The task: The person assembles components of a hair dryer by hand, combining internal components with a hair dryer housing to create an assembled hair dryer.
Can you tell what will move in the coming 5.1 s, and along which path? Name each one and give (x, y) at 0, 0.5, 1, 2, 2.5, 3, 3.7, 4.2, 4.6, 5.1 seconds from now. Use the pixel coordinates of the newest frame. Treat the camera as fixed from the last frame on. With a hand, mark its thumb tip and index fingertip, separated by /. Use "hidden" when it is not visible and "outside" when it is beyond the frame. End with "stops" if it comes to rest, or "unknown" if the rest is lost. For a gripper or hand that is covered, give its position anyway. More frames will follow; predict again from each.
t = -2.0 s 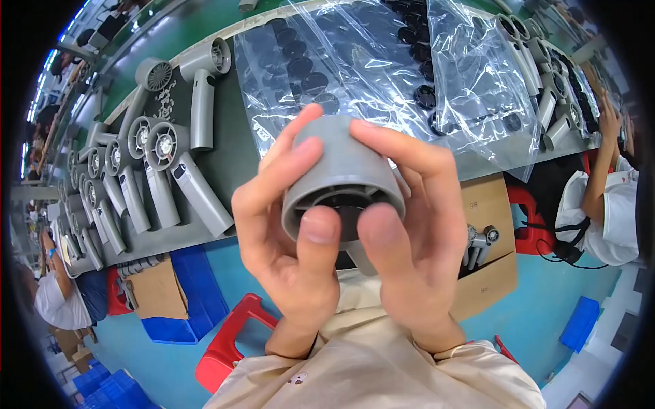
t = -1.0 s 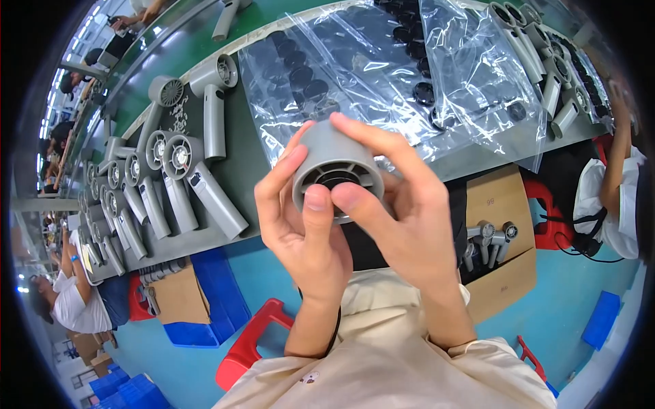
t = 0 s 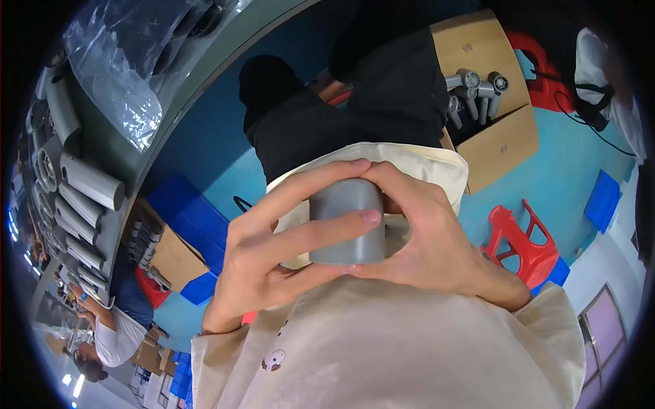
grey hair dryer housing: (347, 217) (358, 174) (354, 155) (351, 181) (307, 257) (146, 343) (147, 344) (149, 353) (140, 261) (156, 312)
left hand: (354, 269)/(365, 220) (369, 220)/(353, 134) (375, 219)/(338, 118) (290, 100)/(301, 69) (293, 253)/(232, 197) (140, 367)/(157, 339) (112, 333)/(128, 308) (130, 345)/(139, 320) stops
right hand: (349, 264)/(349, 178) (350, 234)/(349, 123) (361, 218)/(366, 76) (372, 143)/(338, 88) (306, 186)/(239, 183) (80, 351)/(105, 314) (119, 351)/(99, 327) (75, 370)/(82, 322) (36, 211)/(70, 275) unknown

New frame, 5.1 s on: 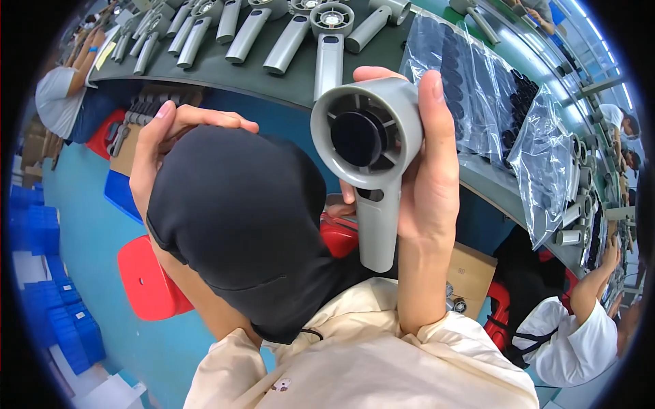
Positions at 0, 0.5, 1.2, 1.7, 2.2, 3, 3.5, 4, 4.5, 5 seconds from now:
grey hair dryer housing: (374, 169) (333, 165) (362, 157) (473, 118) (471, 102) outside (460, 9) outside stops
grey hair dryer housing: (473, 14) (473, 14) (473, 14) (473, 14) (473, 14) (473, 14) (473, 14) outside (236, 116) (221, 119)
left hand: (166, 104)/(225, 123) (166, 102)/(231, 117) (180, 96)/(247, 116) (180, 84)/(252, 106) (154, 101)/(197, 111) (289, 82)/(292, 54) (190, 172)/(199, 167) (192, 44)/(219, 32) (186, 71)/(210, 41) (193, 78)/(220, 52)
right hand: (440, 75)/(357, 81) (307, 223)/(354, 90) (341, 209)/(333, 180) (388, 169)/(389, 160) (448, 141)/(411, 125) outside/(466, 2) outside outside outside (329, 14)/(322, 10)

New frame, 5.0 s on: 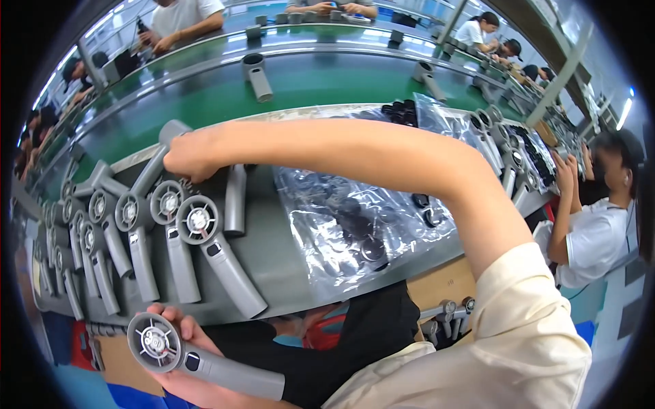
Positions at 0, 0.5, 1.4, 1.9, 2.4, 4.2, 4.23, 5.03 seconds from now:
grey hair dryer housing: (187, 358) (273, 350) (381, 310) (368, 308) (361, 315) (374, 236) (375, 236) (397, 260)
round black cap: hidden hidden hidden hidden hidden (433, 205) (435, 201) (450, 192)
small grey plastic clip: hidden (279, 209) (394, 302) hidden hidden hidden hidden hidden
left hand: (142, 347)/(140, 308) (182, 318)/(203, 268) (312, 272)/(359, 248) (321, 271)/(350, 246) (312, 273)/(345, 248) (315, 198)/(349, 188) (317, 197)/(349, 188) (320, 204)/(356, 195)
right hand: (195, 175)/(188, 171) (304, 210)/(287, 186) (418, 287)/(412, 288) (410, 299)/(402, 300) (398, 302)/(394, 301) (438, 210)/(437, 191) (439, 207)/(441, 189) (450, 192)/(458, 186)

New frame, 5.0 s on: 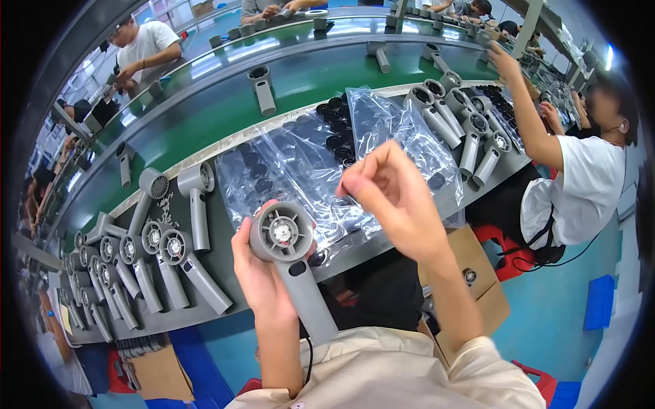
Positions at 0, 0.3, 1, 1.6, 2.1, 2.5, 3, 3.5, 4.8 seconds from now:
grey hair dryer housing: (292, 258) (300, 278) (298, 277) (296, 276) (298, 276) (297, 278) (297, 282) (302, 282) (300, 276)
round black cap: (351, 184) (351, 246) (341, 268) (340, 267) (338, 266) (330, 266) (323, 275) (326, 277) (320, 269)
left hand: (243, 219)/(274, 204) (237, 245)/(272, 217) (234, 261)/(275, 223) (235, 264)/(274, 223) (237, 267)/(273, 224) (239, 268)/(273, 227) (241, 268)/(281, 232) (243, 275)/(285, 237) (245, 261)/(276, 231)
right hand: (349, 185)/(361, 176) (379, 249)/(346, 212) (355, 295)/(349, 234) (355, 284)/(343, 243) (349, 294)/(337, 243) (342, 286)/(331, 239) (333, 301)/(322, 256) (329, 304)/(327, 257) (329, 291)/(325, 249)

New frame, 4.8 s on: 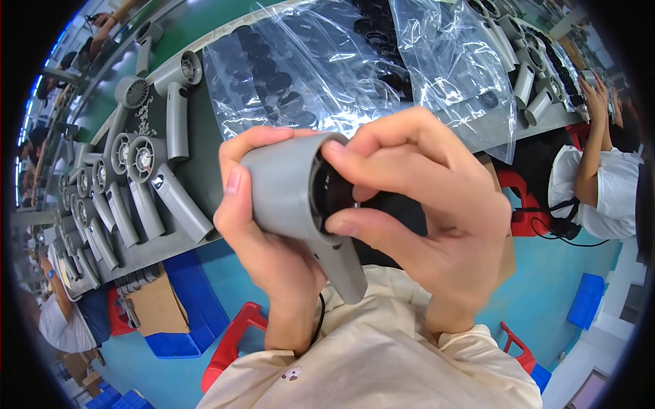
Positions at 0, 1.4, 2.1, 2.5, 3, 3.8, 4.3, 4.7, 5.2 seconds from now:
grey hair dryer housing: (302, 202) (281, 244) (345, 207) (329, 265) (290, 187) (345, 252) (312, 200) (314, 228) (298, 238)
round black cap: (336, 192) (302, 276) (398, 238) (376, 304) (322, 196) (364, 295) (325, 234) (322, 259) (321, 231)
left hand: (214, 178)/(268, 129) (289, 299)/(247, 225) (395, 304)/(277, 187) (362, 337)/(214, 174) (311, 194)/(269, 123) (356, 340)/(238, 191) (284, 271)/(242, 169) (317, 271)/(250, 165) (320, 276)/(315, 211)
right hand: (347, 231)/(348, 160) (279, 282)/(268, 194) (449, 299)/(414, 105) (408, 361)/(384, 163) (335, 206)/(342, 119) (363, 329)/(357, 148) (315, 271)/(312, 121) (308, 264)/(320, 133) (289, 270)/(297, 177)

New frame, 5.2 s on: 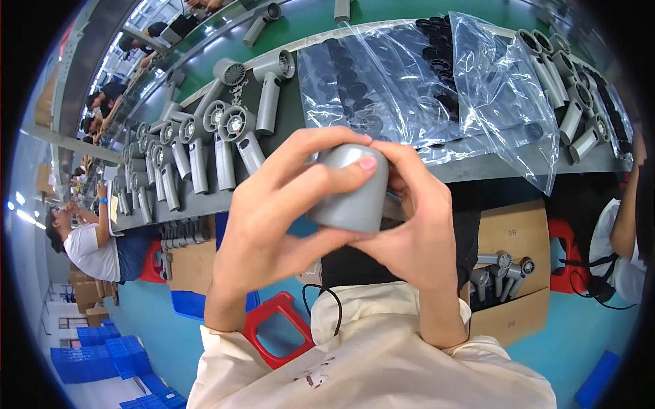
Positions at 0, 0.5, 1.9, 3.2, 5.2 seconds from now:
grey hair dryer housing: (350, 192) (367, 196) (319, 159) (230, 250) outside
round black cap: (368, 181) (371, 162) (354, 192) hidden outside
left hand: (359, 230)/(367, 166) (305, 124)/(321, 112) (320, 184)/(274, 128) (173, 252)/(209, 257) (187, 74)/(179, 69)
right hand: (336, 224)/(360, 147) (391, 149)/(354, 132) (341, 227)/(364, 118) (221, 265)/(208, 218) (325, 6)/(345, 10)

